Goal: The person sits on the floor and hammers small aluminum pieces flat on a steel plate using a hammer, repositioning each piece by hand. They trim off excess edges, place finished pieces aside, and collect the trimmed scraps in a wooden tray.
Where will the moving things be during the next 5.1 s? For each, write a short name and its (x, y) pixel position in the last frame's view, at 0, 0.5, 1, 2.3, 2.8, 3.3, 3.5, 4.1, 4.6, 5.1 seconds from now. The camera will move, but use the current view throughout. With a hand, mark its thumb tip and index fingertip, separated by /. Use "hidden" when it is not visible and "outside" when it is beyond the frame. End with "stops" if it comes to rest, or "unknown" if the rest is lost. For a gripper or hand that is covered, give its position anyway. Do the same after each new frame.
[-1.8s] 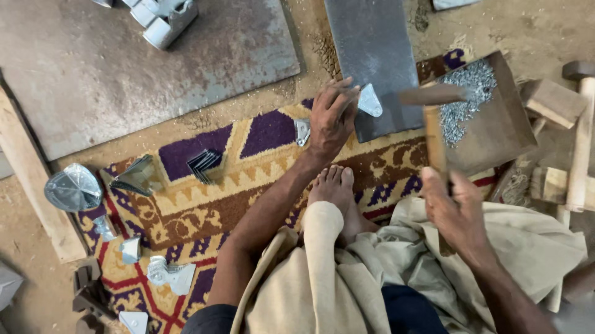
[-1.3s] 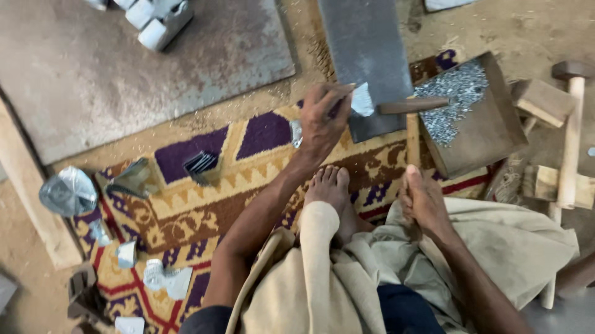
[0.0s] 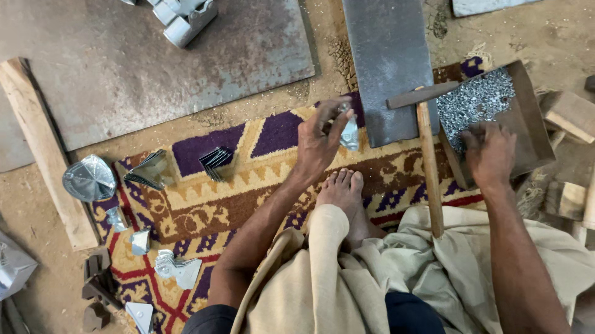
wooden-handled metal hammer: (427, 142) (427, 142) (427, 142) (433, 171) (408, 157) (413, 145) (419, 147) (416, 144) (398, 132) (400, 138)
small triangular metal corner piece: (348, 125) (350, 133) (343, 120) (375, 114) (374, 110) (374, 104) (372, 98) (368, 93) (162, 145) (198, 154)
left hand: (347, 113)/(344, 102) (351, 117)/(347, 113) (339, 110)/(341, 103) (365, 108)/(364, 103) (365, 107)/(364, 100) (363, 100)/(364, 92) (361, 97)/(361, 89) (356, 92)/(355, 84) (155, 136)/(154, 130) (208, 148)/(190, 139)
right hand: (461, 135)/(468, 129) (472, 132)/(476, 128) (437, 129)/(440, 124) (426, 187)/(418, 198) (415, 177)/(411, 182) (417, 166)/(413, 168) (409, 166)/(416, 173) (414, 167)/(411, 187) (399, 146)/(392, 163) (433, 145)/(434, 153)

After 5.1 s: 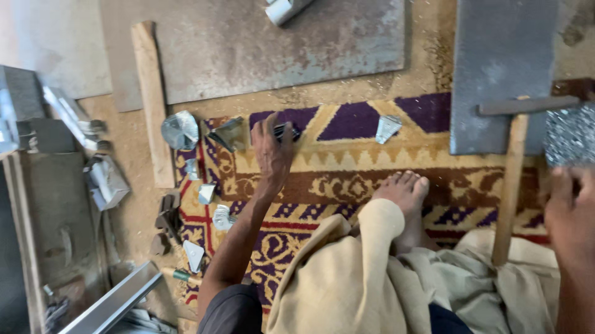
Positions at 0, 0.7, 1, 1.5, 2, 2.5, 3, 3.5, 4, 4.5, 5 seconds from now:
wooden-handled metal hammer: (514, 160) (514, 160) (514, 160) (514, 160) (514, 160) (514, 160) (544, 163) (546, 175) (526, 173) (513, 157) outside
small triangular metal corner piece: (387, 128) (381, 116) (395, 117) (397, 124) (405, 118) (424, 104) (475, 99) (476, 105) (477, 105) (476, 102) (470, 94)
left hand: (292, 126)/(278, 114) (377, 110)/(380, 108) (387, 112)/(388, 109) (394, 117)/(396, 112) (399, 112)/(400, 107) (416, 98)/(416, 91) (468, 88)/(466, 82) (468, 95)/(465, 94) (468, 96)/(469, 89) (469, 94)/(471, 88) (458, 89)/(459, 79)
right hand: (557, 174)/(553, 183) (594, 160)/outside outside (561, 137)/(565, 136) (592, 149)/outside (478, 123)/(512, 86) (526, 182)/(517, 195) (543, 201)/(518, 208) (521, 189)/(521, 184) (515, 189)/(514, 198) (568, 207)/(540, 210)

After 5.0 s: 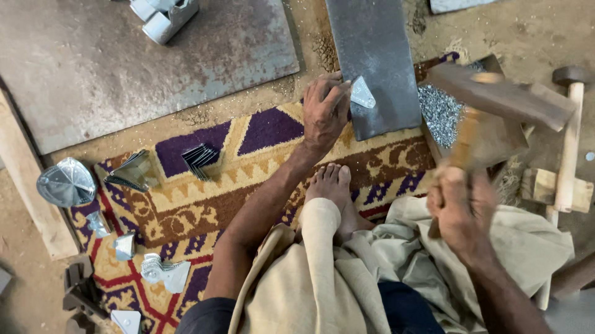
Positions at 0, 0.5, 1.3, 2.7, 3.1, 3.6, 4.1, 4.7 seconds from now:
wooden-handled metal hammer: (464, 139) (411, 140) (412, 131) (423, 147) (425, 152) (424, 149) (448, 155) (400, 130)
small triangular metal corner piece: (362, 93) (353, 95) (347, 116) (365, 94) (367, 104) (367, 103) (363, 95) (200, 128)
left hand: (350, 93)/(348, 84) (349, 86)/(351, 79) (345, 102)/(345, 91) (356, 87)/(351, 81) (360, 96)/(357, 92) (358, 98)/(355, 91) (354, 89)/(352, 84) (195, 128)/(188, 119)
right hand: (450, 177)/(433, 182) (409, 159)/(400, 177) (459, 130)/(465, 121) (422, 175)/(418, 190) (428, 185)/(418, 198) (420, 170)/(430, 169) (411, 181)/(418, 181) (410, 144)/(393, 159)

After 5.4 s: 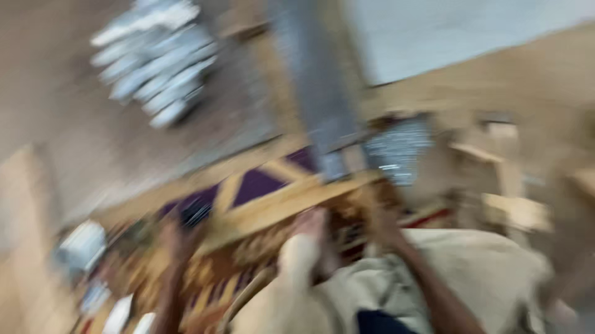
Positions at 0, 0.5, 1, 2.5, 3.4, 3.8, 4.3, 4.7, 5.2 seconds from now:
wooden-handled metal hammer: (363, 186) (352, 198) (355, 189) (340, 203) stops
stack of small metal corner pieces: (193, 213) (166, 258) (141, 298) (127, 297) stops
stack of large metal corner pieces: (135, 237) (135, 237) (135, 237) (202, 236) (219, 216) (217, 217) (209, 214) (205, 216) (201, 217)
left hand: (215, 204)/(204, 197) (272, 254)/(252, 234) (160, 299)/(114, 298) (193, 236)/(177, 231) (224, 211)/(199, 199) (239, 213)/(207, 211) (238, 212)/(212, 207) (240, 223)/(212, 211) (248, 191)/(250, 188)
right hand: (360, 200)/(360, 199) (360, 224)/(362, 215) (355, 235)/(357, 232) (345, 233)/(349, 235) (341, 233)/(346, 235) (373, 212)/(378, 216) (374, 196)/(374, 195) (383, 194)/(384, 191) (306, 189)/(309, 165)

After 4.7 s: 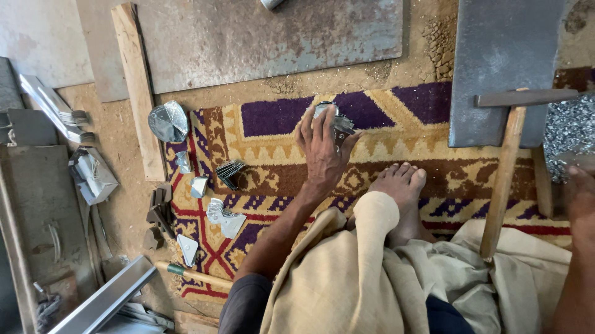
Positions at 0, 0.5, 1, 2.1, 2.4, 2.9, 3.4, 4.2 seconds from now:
wooden-handled metal hammer: (509, 156) (509, 156) (522, 161) (536, 176) (522, 157) outside (519, 148) (527, 150)
large triangular metal corner piece: hidden (399, 102) (466, 95) (475, 100) (476, 100) (477, 92) (441, 63) (440, 78)
left hand: (359, 139)/(333, 115) (389, 102)/(390, 99) (451, 87)/(451, 82) (459, 95)/(462, 86) (459, 91)/(464, 79) (459, 85)/(475, 64) (435, 67)/(423, 58) (427, 73)/(426, 64)
right hand: (573, 162)/(577, 158) (486, 124)/(526, 89) (501, 184)/(508, 187) (528, 202)/(516, 203) (515, 190)/(513, 198) (561, 212)/(541, 215) (541, 166)/(502, 186) (552, 132)/outside

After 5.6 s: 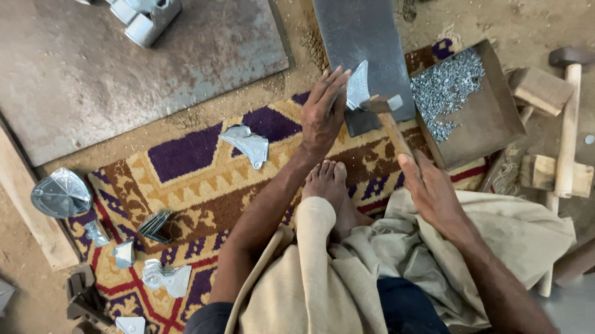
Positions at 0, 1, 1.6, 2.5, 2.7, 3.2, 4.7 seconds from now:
wooden-handled metal hammer: (396, 137) (419, 133) (398, 128) (401, 115) stops
large triangular metal corner piece: (357, 86) (357, 85) (352, 77) (229, 62) stops
large triangular metal corner piece: hidden hidden hidden (252, 149) (254, 145) (249, 147) (311, 98)
left hand: (345, 88)/(348, 74) (343, 88)/(345, 70) (341, 79)/(343, 61) (269, 148)/(239, 136) (270, 142)/(238, 130) (264, 149)/(238, 137) (302, 98)/(301, 92)
right hand: (406, 164)/(408, 169) (415, 160)/(428, 159) (406, 158)/(409, 161) (431, 107)/(435, 109) (444, 108)/(452, 107) (466, 114)/(481, 98) (363, 118)/(386, 86)

